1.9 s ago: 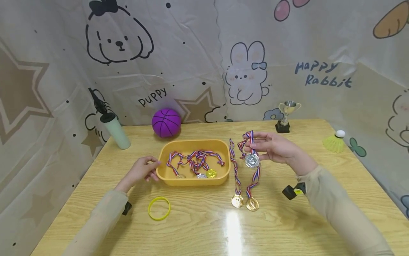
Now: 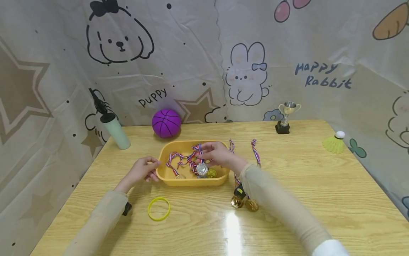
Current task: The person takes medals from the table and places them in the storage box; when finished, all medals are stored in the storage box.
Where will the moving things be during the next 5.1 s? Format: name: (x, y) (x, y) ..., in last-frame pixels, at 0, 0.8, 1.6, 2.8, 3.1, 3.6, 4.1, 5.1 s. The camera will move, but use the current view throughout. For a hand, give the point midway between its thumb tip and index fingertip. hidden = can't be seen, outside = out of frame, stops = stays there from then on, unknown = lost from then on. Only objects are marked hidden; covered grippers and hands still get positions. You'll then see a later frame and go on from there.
right hand: (198, 152) (198, 160) (211, 151) (254, 170) (257, 175) (254, 179) (251, 179) (250, 181)

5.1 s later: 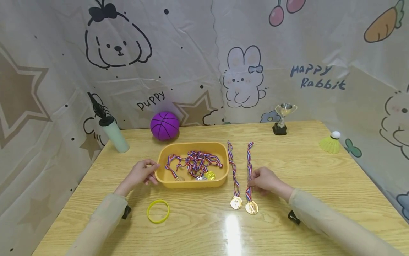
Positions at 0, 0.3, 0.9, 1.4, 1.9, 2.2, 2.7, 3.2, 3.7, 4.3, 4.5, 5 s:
bronze medal with striped ribbon: (252, 208) (253, 205) (254, 200) (256, 199) (256, 202) (256, 201) (255, 198) (254, 187) (235, 169) (203, 159) (203, 162) (206, 173)
right hand: (249, 182) (250, 180) (250, 175) (251, 178) (249, 181) (247, 180) (247, 177) (245, 163) (225, 145) (195, 133) (195, 139) (198, 153)

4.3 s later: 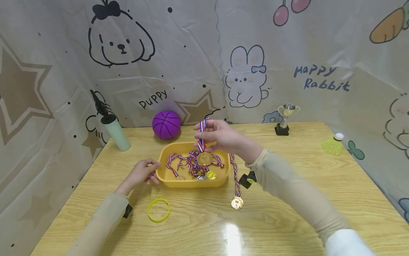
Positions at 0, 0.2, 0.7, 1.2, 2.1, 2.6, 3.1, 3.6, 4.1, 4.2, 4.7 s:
bronze medal with striped ribbon: (204, 159) (204, 162) (207, 173) (211, 176) (215, 178) stops
right hand: (197, 133) (197, 139) (199, 152) (202, 160) (209, 156) (235, 164) (236, 179) stops

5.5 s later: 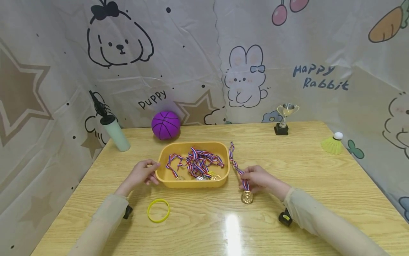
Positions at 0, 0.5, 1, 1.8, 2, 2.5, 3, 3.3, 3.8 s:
gold medal with striped ribbon: (247, 197) (248, 194) (248, 173) (203, 158) (191, 159) (181, 168) (184, 176) stops
right hand: (238, 175) (241, 174) (242, 154) (197, 134) (185, 135) (177, 148) (178, 157) (178, 161) unknown

